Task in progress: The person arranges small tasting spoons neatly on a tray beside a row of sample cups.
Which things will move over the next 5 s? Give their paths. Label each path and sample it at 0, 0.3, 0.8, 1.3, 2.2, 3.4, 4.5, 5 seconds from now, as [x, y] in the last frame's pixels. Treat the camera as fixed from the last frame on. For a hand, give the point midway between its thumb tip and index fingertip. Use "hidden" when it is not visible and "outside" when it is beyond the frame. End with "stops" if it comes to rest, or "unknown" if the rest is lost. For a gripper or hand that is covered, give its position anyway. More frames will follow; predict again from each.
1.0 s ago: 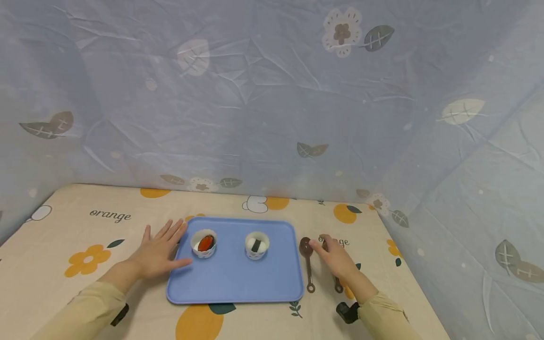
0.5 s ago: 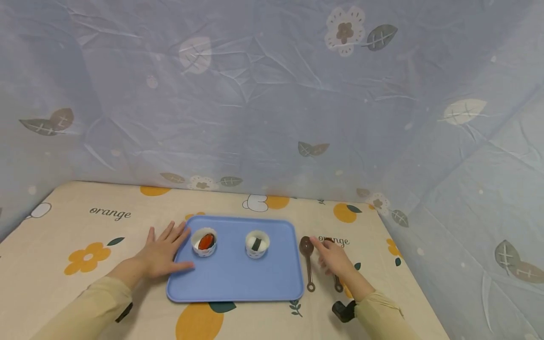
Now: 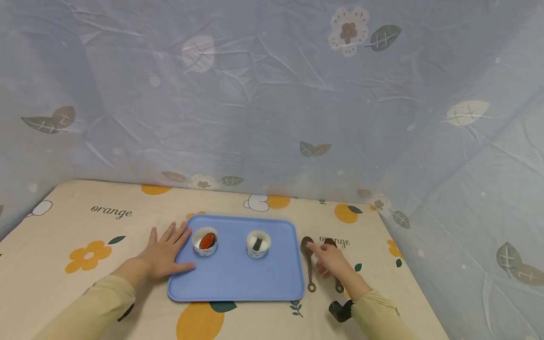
brown plastic spoon: [309, 260] [309, 260] [309, 260] [308, 260] [310, 257] [309, 253] [303, 247] [297, 245]
right hand: [302, 245] [300, 250] [299, 257] [297, 259] [300, 255] [298, 251] [292, 244] [287, 243]

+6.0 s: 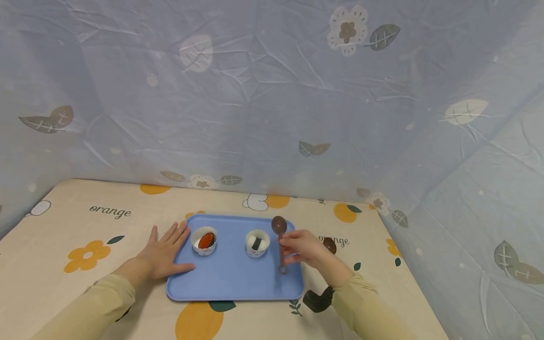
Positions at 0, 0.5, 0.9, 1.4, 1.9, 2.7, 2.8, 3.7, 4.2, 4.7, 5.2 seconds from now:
brown plastic spoon: [280, 241] [267, 240] [256, 241] [244, 242] [237, 244] [229, 250] [229, 251] [225, 259] stops
right hand: [271, 239] [258, 239] [247, 239] [237, 240] [229, 243] [222, 248] [221, 249] [218, 255] [217, 255] [218, 254] [221, 251]

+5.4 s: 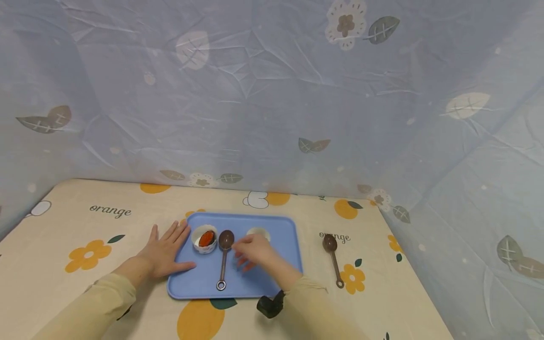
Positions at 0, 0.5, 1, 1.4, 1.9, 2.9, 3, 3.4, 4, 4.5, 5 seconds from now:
right hand: [226, 244] [248, 236] [275, 234] [295, 236] [313, 240] [329, 249] [329, 249] [327, 252] [323, 254] [322, 254] [317, 251]

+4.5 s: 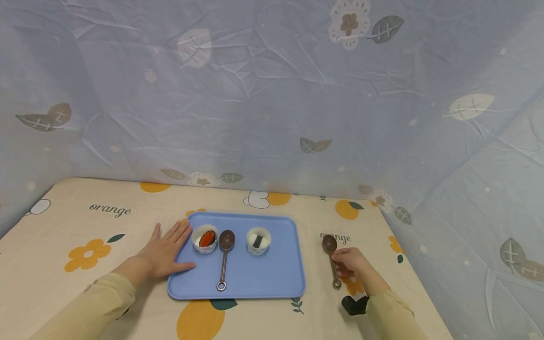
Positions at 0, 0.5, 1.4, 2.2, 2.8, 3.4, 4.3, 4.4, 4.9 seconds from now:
brown plastic spoon: [332, 258] [328, 256] [324, 252] [319, 248] [315, 247] [309, 245] [296, 247] [294, 247] [289, 250]
right hand: [323, 254] [318, 252] [314, 247] [309, 244] [306, 242] [299, 242] [286, 244] [285, 244] [280, 247]

